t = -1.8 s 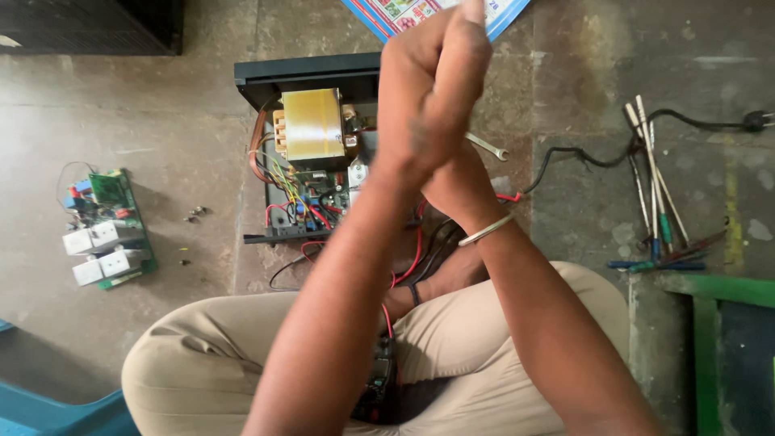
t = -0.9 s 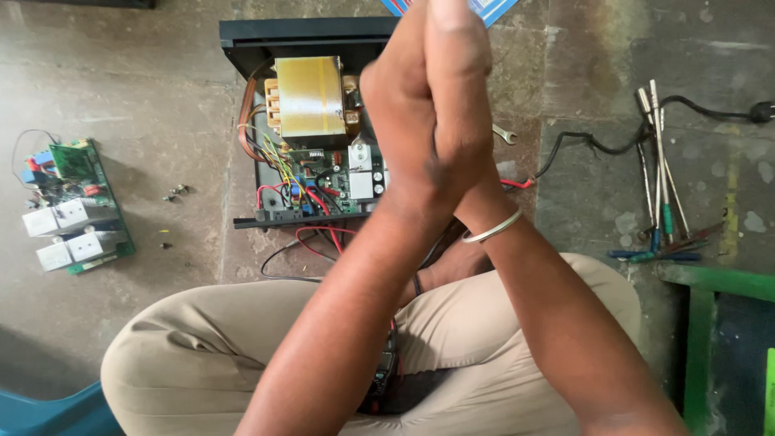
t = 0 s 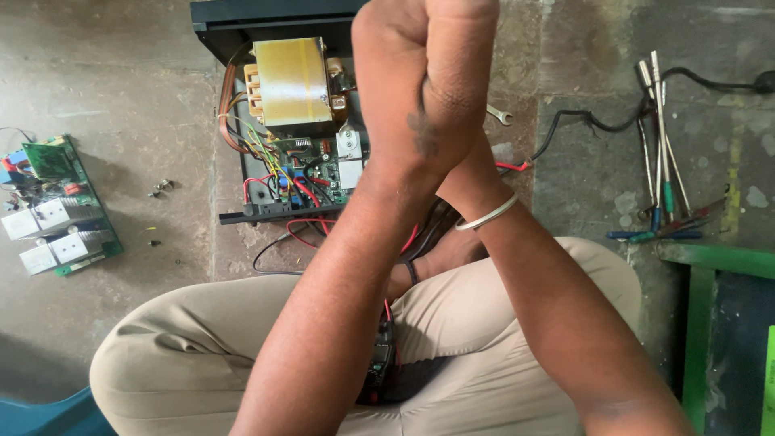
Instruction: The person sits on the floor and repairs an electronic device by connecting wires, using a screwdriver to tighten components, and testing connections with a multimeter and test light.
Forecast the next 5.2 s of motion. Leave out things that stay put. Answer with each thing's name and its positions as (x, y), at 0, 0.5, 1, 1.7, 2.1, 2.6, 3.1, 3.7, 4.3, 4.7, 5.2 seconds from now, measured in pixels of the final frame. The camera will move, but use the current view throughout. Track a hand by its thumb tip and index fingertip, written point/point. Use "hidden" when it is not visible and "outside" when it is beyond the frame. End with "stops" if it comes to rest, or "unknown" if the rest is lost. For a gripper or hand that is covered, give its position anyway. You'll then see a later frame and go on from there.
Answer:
green-handled screwdriver with yellow shaft: hidden (495, 16) (465, 53) (408, 106) (396, 95) (394, 100) (349, 56) (378, 62) (364, 103) (351, 101) (348, 109)
left hand: outside/(455, 75) outside/(460, 70) outside/(462, 54) (460, 101)/(452, 104) (444, 85)/(441, 93) (445, 93)/(437, 91) (360, 110)/(345, 58) (360, 133)/(362, 100) (357, 140)/(356, 127) (346, 136)/(344, 134) (347, 137)/(348, 132)
right hand: (396, 124)/(404, 97) (402, 133)/(408, 102) (395, 144)/(398, 127) (368, 154)/(376, 109) (367, 154)/(370, 114) (368, 150)/(366, 117) (392, 83)/(373, 29) (304, 0)/outside (284, 12)/(277, 11) (256, 37)/(248, 26) (266, 26)/(252, 17)

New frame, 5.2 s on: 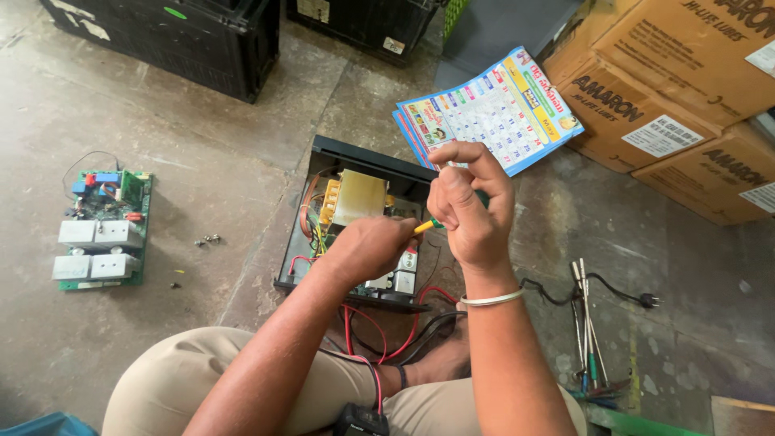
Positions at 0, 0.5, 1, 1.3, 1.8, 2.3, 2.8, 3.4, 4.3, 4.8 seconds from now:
green-handled screwdriver with yellow shaft: (438, 222) (443, 219) (450, 213) (436, 220) (398, 245) (398, 242) (403, 236) (402, 236) (390, 254) (395, 259)
left hand: (409, 241)/(408, 237) (419, 238)/(411, 237) (423, 236)/(414, 234) (417, 238)/(408, 238) (382, 256)/(376, 253) (381, 253)/(377, 252) (384, 252)/(377, 252) (388, 251)/(380, 250) (374, 267)/(375, 266) (377, 272)/(374, 269)
right hand: (449, 170)/(435, 162) (476, 167)/(443, 178) (511, 150)/(476, 164) (483, 152)/(454, 175) (422, 200)/(397, 221) (422, 200)/(398, 221) (432, 185)/(407, 208) (429, 183)/(428, 225) (405, 208)/(409, 246) (418, 219)/(420, 254)

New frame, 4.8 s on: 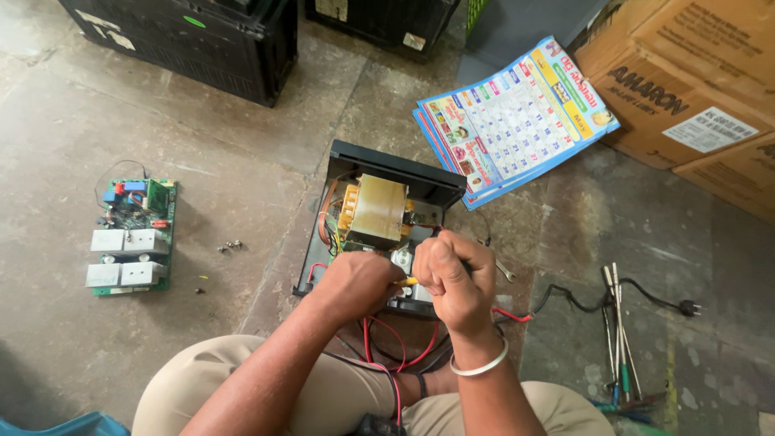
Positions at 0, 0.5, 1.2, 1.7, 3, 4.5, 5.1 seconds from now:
green-handled screwdriver with yellow shaft: (415, 281) (426, 284) (416, 279) (560, 334) (513, 311) hidden (528, 364)
open black inverter case with transformer: (379, 230) (379, 230) (379, 230) (375, 244) (396, 241) (398, 248) (399, 235)
left hand: (397, 289)/(393, 286) (390, 292)/(384, 287) (395, 290)/(393, 284) (304, 225)/(339, 203) (352, 251)/(340, 248) (338, 311)/(308, 292) (351, 307)/(331, 312)
right hand: (440, 246)/(442, 281) (430, 283)/(448, 300) (443, 230)/(426, 267) (641, 338)/(608, 350) (504, 320)/(505, 309) (512, 303)/(523, 298) (440, 312)/(457, 298)

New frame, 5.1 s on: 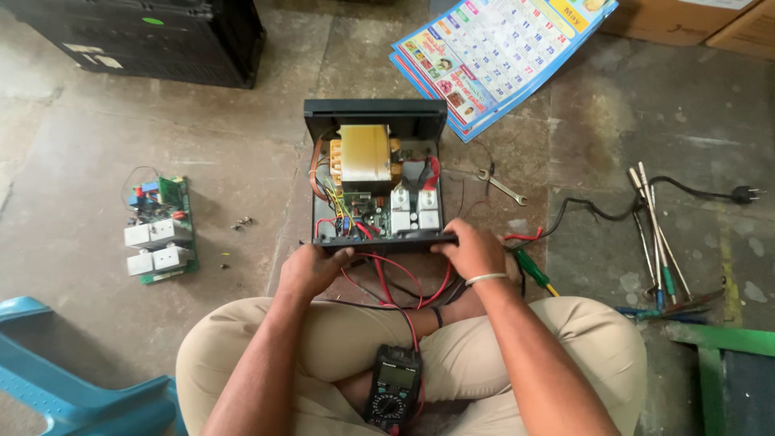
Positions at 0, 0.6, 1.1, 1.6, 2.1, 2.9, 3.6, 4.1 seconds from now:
open black inverter case with transformer: (377, 177) (378, 160) stops
red multimeter probe: hidden hidden (362, 292) (373, 289) (367, 258) (364, 248) stops
black multimeter probe: hidden (361, 267) (346, 264) (333, 246) (333, 247) (333, 244) (340, 244) (341, 244)
left hand: (349, 253)/(334, 263) (335, 265)/(332, 264) (330, 261)/(328, 259) (325, 266)/(327, 254) (325, 265)/(327, 254) (329, 264)/(327, 258) (338, 261)/(337, 247) (345, 256)/(340, 245)
right hand: (435, 245)/(450, 229) (436, 246)/(450, 225) (378, 299)/(358, 297) (373, 286)/(372, 284) (370, 277)/(373, 277) (371, 261)/(376, 258) (364, 256)/(367, 253) (363, 253)/(366, 244)

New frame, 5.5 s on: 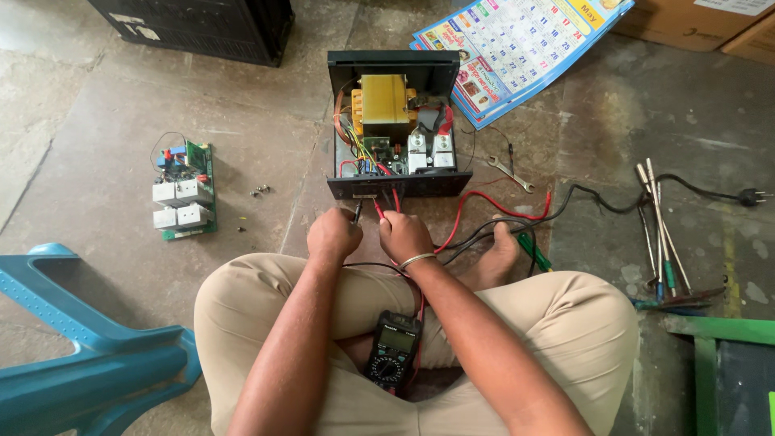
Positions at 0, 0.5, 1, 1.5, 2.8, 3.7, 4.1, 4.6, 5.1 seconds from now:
red multimeter probe: (379, 211) (378, 211) (378, 204) (378, 199) (381, 207) (378, 208) (376, 207) (374, 202) (448, 209)
right hand: (383, 218)/(388, 224) (383, 218)/(387, 225) (383, 218)/(384, 214) (378, 218)/(379, 208) (382, 214)/(380, 208) (380, 214)/(377, 204) (377, 212)/(376, 197) (378, 209)/(375, 207) (445, 218)/(437, 204)

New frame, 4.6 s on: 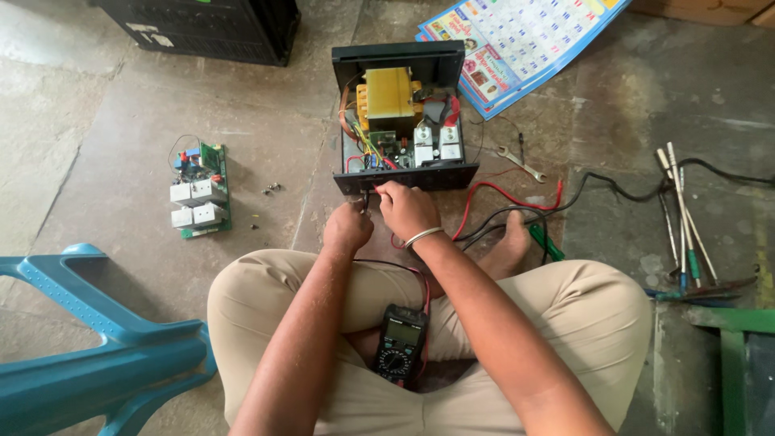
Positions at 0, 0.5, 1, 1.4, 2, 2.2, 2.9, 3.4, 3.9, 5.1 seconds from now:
open black inverter case with transformer: (401, 119) (401, 119) (401, 119) (401, 119) (401, 119) (401, 119) (401, 119) (420, 115) stops
red multimeter probe: (379, 190) (450, 193) (470, 225) (473, 231) (476, 230) (455, 243) (448, 232) stops
black multimeter probe: (366, 200) (375, 212) (386, 220) stops
left hand: (362, 218)/(364, 207) (366, 226)/(365, 217) (445, 197)/(443, 169) (515, 201)/(509, 171) (446, 149)/(452, 138) (368, 122)/(386, 116) (322, 181)/(335, 157) (360, 186)/(352, 176) (340, 181)/(350, 166) (355, 158)/(358, 150)
right hand: (385, 197)/(383, 196) (452, 205)/(444, 191) (480, 235)/(473, 221) (481, 240)/(473, 223) (478, 242)/(472, 224) (467, 253)/(459, 239) (481, 193)/(491, 161) (483, 198)/(508, 164) (481, 217)/(514, 182) (446, 280)/(436, 252)

